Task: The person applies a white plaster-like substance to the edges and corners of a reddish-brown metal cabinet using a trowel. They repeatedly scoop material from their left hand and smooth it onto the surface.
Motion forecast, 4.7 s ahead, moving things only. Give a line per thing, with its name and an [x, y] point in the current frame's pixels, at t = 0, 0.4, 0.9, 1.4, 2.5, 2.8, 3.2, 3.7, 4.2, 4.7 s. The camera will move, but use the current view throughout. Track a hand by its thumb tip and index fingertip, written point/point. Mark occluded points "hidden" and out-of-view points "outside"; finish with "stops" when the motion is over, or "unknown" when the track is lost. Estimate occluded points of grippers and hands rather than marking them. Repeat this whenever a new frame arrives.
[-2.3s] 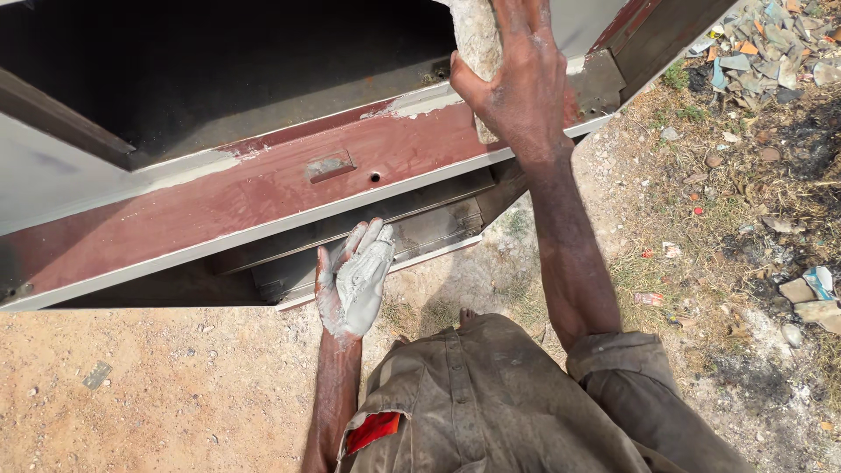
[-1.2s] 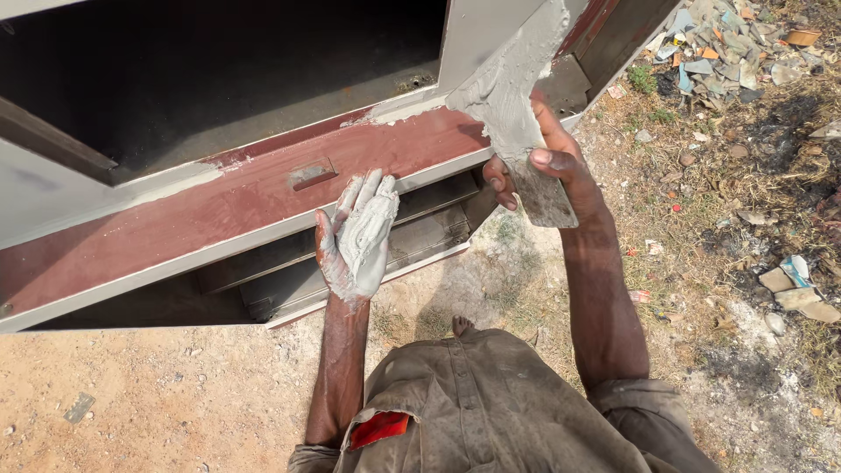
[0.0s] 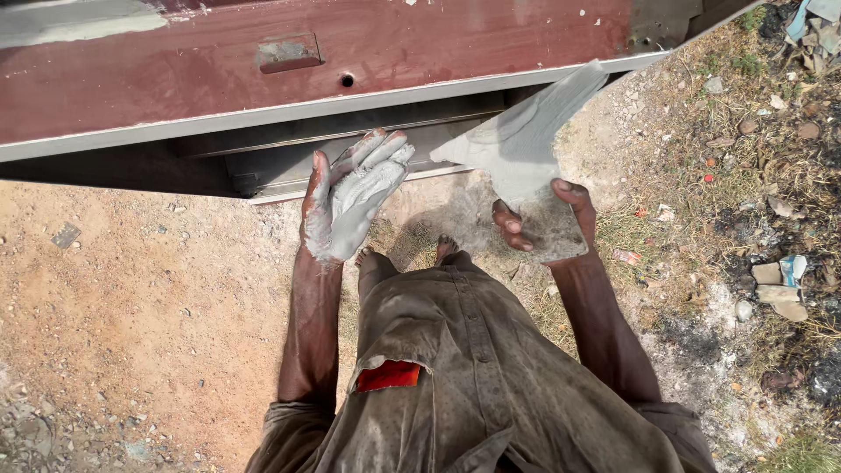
wide plaster-coated trowel: [523, 160] [543, 59] [532, 24] [521, 78] [560, 165] [472, 175] [625, 149] [564, 52] [555, 46] [570, 157]
left hand: [317, 156]/[382, 140] [312, 195]/[369, 181] [325, 190]/[380, 186] [329, 188]/[383, 184] [366, 127]/[439, 124] [432, 100]/[496, 99] [358, 69]/[451, 51] [292, 166]/[357, 144] [299, 185]/[361, 167] [334, 129]/[409, 123]
right hand: [554, 189]/[505, 172] [589, 56]/[551, 53] [572, 9]/outside [569, 70]/[521, 63] [607, 200]/[546, 166] [470, 248]/[490, 188] [631, 172]/[611, 133] [610, 50]/[572, 37] [603, 41]/[565, 34] [623, 184]/[568, 152]

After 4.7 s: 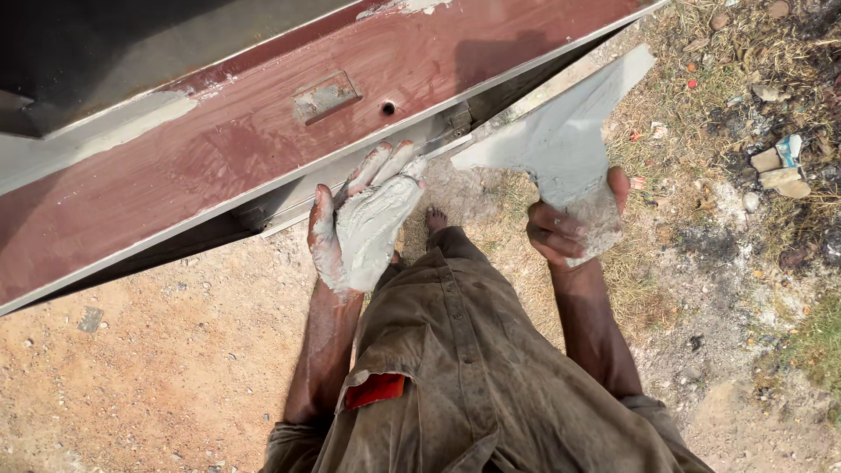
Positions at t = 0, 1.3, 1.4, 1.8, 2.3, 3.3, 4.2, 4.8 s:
wide plaster-coated trowel: [565, 155] [467, 237] [456, 234] [448, 245] [395, 196] [432, 224] [393, 102] [434, 101]
left hand: [313, 191]/[388, 156] [422, 135]/[475, 148] [438, 143]/[486, 122] [330, 127]/[411, 137] [318, 153]/[370, 147] [321, 210]/[378, 185] [300, 288]/[336, 280] [284, 324]/[321, 319]
right hand: [626, 172]/[562, 153] [519, 230]/[476, 241] [507, 229]/[466, 243] [487, 235]/[455, 271] [412, 249]/[406, 192] [453, 253]/[438, 225] [379, 119]/[407, 68] [405, 116]/[450, 85]

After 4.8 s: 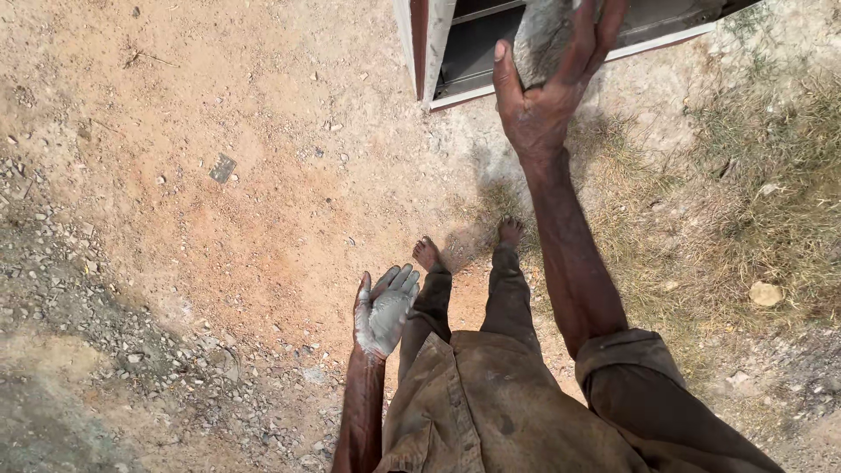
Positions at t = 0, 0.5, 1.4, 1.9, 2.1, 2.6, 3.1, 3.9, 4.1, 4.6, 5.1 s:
wide plaster-coated trowel: [544, 26] [519, 9] outside outside outside outside outside [498, 186] [410, 233] [456, 234] [616, 4]
left hand: [362, 277]/[397, 268] [375, 287]/[409, 278] [377, 279]/[409, 272] [380, 267]/[414, 260] [379, 269]/[413, 263] [384, 269]/[418, 263] [382, 262]/[416, 254] [329, 195]/[393, 164] [350, 195]/[403, 159] [381, 153]/[445, 125] [372, 238]/[410, 225]
right hand: [498, 46]/[573, 6] [491, 16]/outside outside [529, 16]/outside [524, 3]/outside [524, 14]/outside [480, 46]/outside [504, 237]/[494, 163] [441, 287]/[432, 229] [481, 284]/[478, 231] [574, 43]/outside

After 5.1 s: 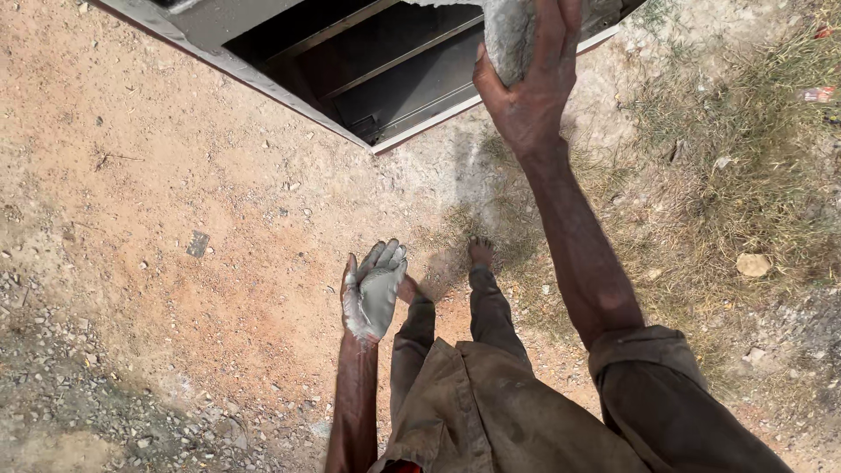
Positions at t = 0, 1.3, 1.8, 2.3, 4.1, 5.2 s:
wide plaster-coated trowel: [507, 18] outside outside hidden outside outside
left hand: [345, 260]/[383, 244] [358, 264]/[391, 254] [359, 263]/[390, 254] [357, 264]/[391, 254] [371, 251]/[405, 243] [383, 255]/[415, 245]
right hand: [487, 57]/[541, 2] [472, 32]/outside [473, 26]/outside unknown

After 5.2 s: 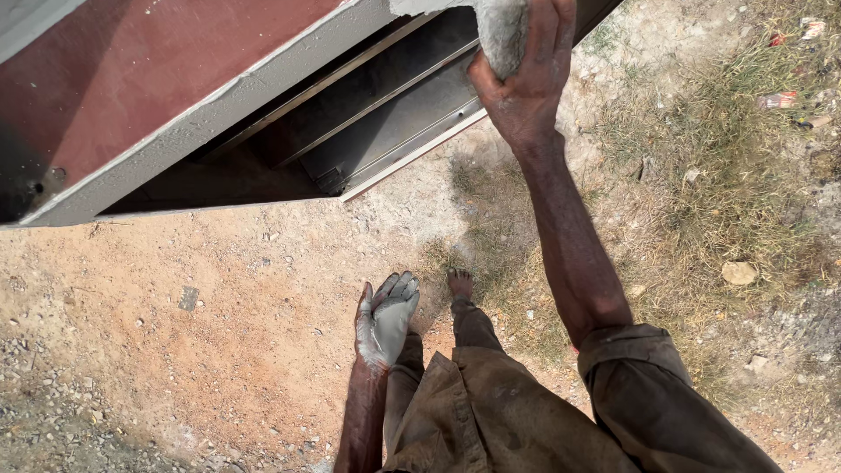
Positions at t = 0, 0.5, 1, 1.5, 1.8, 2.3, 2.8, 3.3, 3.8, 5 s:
wide plaster-coated trowel: [499, 16] [511, 35] [470, 56] [384, 263] [431, 256] [511, 219] [385, 30] [228, 163] [159, 234] [467, 255]
left hand: [366, 288]/[399, 277] [366, 281]/[400, 271] [360, 263]/[389, 241] [336, 234]/[381, 193] [293, 256]/[336, 197] [294, 266]/[353, 210] [277, 317]/[303, 270] [278, 349]/[295, 301] [257, 375]/[268, 325] [306, 214]/[373, 184]
right hand: [490, 47]/outside [500, 75]/[546, 34] [469, 100]/[500, 53] [428, 304]/[402, 255] [459, 297]/[434, 252] [518, 246]/[494, 202] [468, 52]/[405, 17] [297, 154]/[227, 156] [210, 217]/[147, 228] [491, 275]/[465, 244]

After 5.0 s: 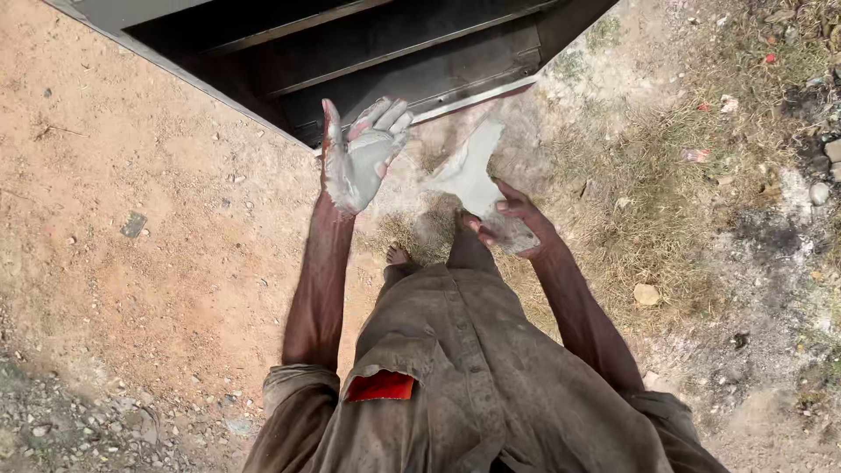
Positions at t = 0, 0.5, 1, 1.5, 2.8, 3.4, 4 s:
wide plaster-coated trowel: [476, 187] outside outside outside outside outside outside
left hand: [321, 112]/[390, 107] [333, 212]/[368, 208] [344, 211]/[376, 212] [342, 213]/[376, 214] [363, 203]/[394, 208] [375, 204]/[406, 210] [381, 205]/[412, 209]
right hand: [497, 206]/[473, 178] [525, 6]/outside [506, 23]/outside outside outside outside outside

